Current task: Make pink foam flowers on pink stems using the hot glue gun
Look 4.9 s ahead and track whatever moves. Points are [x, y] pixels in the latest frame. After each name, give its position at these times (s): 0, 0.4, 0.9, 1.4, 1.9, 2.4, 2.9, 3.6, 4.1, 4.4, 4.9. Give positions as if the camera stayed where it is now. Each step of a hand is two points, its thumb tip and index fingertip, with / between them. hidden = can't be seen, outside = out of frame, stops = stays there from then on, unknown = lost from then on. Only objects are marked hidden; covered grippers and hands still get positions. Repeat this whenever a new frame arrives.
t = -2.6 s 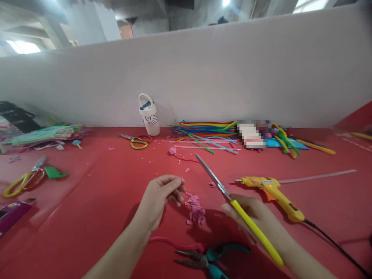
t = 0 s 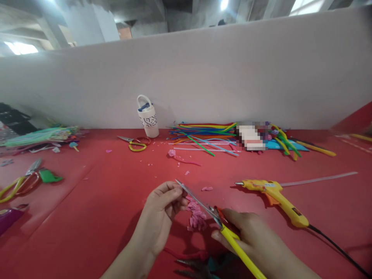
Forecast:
large scissors with yellow and red handles: [222, 226] [233, 214] [245, 197] [244, 193] [242, 194] [235, 205] [227, 223] [232, 222] [227, 226] [227, 228] [251, 191]
small pink foam piece: [181, 187] [181, 184] [193, 185] hidden hidden hidden hidden hidden hidden hidden hidden
small pink foam piece: hidden hidden hidden hidden [208, 186] [193, 180] [184, 182] [184, 181] [186, 183] [187, 183] [193, 193]
left hand: [183, 190]/[180, 192] [178, 187]/[183, 187] [193, 194]/[198, 189] [201, 186]/[203, 190] [207, 190]/[209, 191] [196, 186]/[194, 184] [189, 185]/[188, 188] [181, 176]/[187, 187] [187, 185]/[188, 191] [188, 183]/[187, 191] [193, 192]/[196, 197]
right hand: [212, 230]/[229, 237] [215, 215]/[233, 230] [227, 196]/[248, 212] [229, 194]/[251, 209] [228, 194]/[253, 210] [222, 211]/[244, 217] [217, 226]/[234, 231] [215, 226]/[238, 234] [216, 226]/[232, 232] [214, 227]/[231, 235] [234, 188]/[253, 209]

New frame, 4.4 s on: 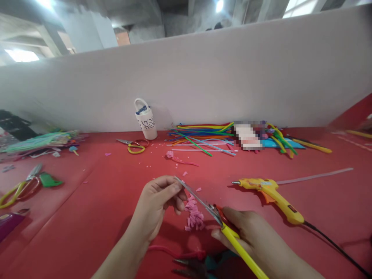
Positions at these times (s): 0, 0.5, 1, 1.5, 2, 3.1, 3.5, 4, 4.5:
large scissors with yellow and red handles: [223, 226] [246, 190] [238, 192] [231, 191] [218, 213] [219, 221] [219, 221] [220, 222] [228, 215]
small pink foam piece: [182, 183] [191, 193] hidden hidden hidden hidden hidden hidden hidden
left hand: [183, 183]/[183, 191] [190, 192]/[193, 197] [192, 189]/[197, 188] [191, 169]/[189, 164] [184, 187]/[182, 184] [181, 187]/[182, 186] [181, 187]/[182, 186] [182, 186]/[181, 188] [177, 184]/[178, 184]
right hand: [210, 226]/[227, 233] [229, 187]/[248, 207] [227, 190]/[243, 204] [229, 190]/[237, 201] [213, 222]/[225, 221] [210, 225]/[227, 228] [212, 227]/[226, 230] [213, 229]/[226, 231] [213, 213]/[233, 228]

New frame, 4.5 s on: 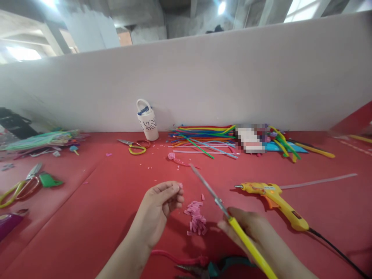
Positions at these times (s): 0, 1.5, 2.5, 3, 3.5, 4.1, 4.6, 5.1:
large scissors with yellow and red handles: [231, 220] [228, 200] [232, 201] stops
dark pink pipe cleaner stem: [180, 260] [180, 260] [171, 257] [193, 243] [192, 246] [186, 227] [199, 220] [200, 219]
small pink foam piece: [181, 187] [197, 204] hidden hidden hidden hidden hidden hidden
left hand: [180, 187]/[181, 188] [194, 206]/[195, 205] [184, 208]/[189, 205] [184, 244]/[197, 254] unknown
right hand: [216, 218]/[237, 233] [236, 205]/[239, 204] [206, 255]/[202, 260] [205, 253]/[197, 253] [202, 257]/[197, 257] [202, 236]/[194, 243] [205, 220]/[201, 221] [207, 219]/[205, 226]

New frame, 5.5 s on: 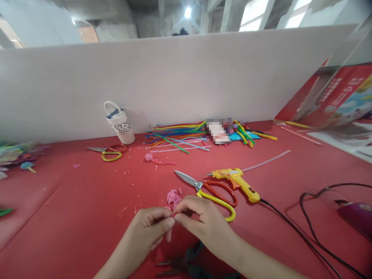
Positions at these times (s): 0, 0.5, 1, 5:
dark pink pipe cleaner stem: [172, 216] [166, 211] [165, 204] [155, 201]
left hand: [175, 219]/[170, 236] [169, 205]/[168, 221] [167, 203]/[167, 221] [153, 202]/[158, 210]
right hand: [177, 217]/[176, 221] [187, 205]/[182, 203] [230, 176]/[230, 174] unknown

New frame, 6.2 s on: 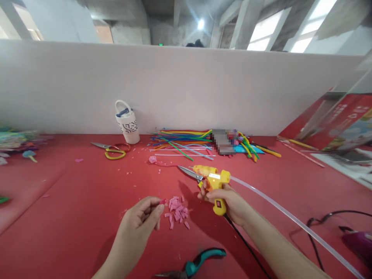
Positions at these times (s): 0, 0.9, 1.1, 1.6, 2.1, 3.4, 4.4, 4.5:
yellow hot glue gun: [216, 182] [209, 188] stops
dark pink pipe cleaner stem: [162, 202] [167, 204] [166, 205] [176, 213] [181, 223] [176, 228] [180, 227] [180, 227]
pink foam petal: hidden hidden hidden [190, 220] [189, 223] [187, 223] [186, 226] [186, 227]
left hand: [164, 204]/[163, 211] [169, 206]/[167, 219] [168, 205]/[168, 220] [177, 215]/[179, 225] [181, 225]/[183, 234] [184, 227]/[190, 230] [186, 228]/[187, 236] [186, 229]/[188, 236]
right hand: [207, 193]/[206, 186] [200, 206]/[201, 210] [191, 224]/[185, 228] [193, 216]/[187, 218] [195, 220]/[193, 226] [193, 221]/[191, 230] [192, 223]/[194, 232] [193, 224]/[195, 232]

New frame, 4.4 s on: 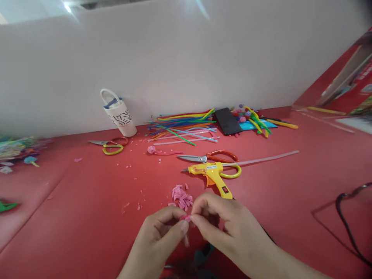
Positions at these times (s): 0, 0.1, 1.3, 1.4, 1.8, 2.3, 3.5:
pink foam petal: [188, 219] [189, 219] [183, 212] [183, 212] [181, 215] [191, 227] [188, 221]
left hand: [189, 221]/[191, 229] [189, 221]/[192, 229] [182, 213]/[185, 223] [182, 213]/[184, 220] [179, 217]/[182, 221] [182, 227]/[189, 230] [182, 224]/[191, 226]
right hand: [195, 214]/[198, 224] [197, 215]/[199, 225] [204, 219]/[191, 226] [204, 215]/[196, 226] [192, 226]/[200, 237] [198, 225]/[198, 230] [197, 221]/[196, 229]

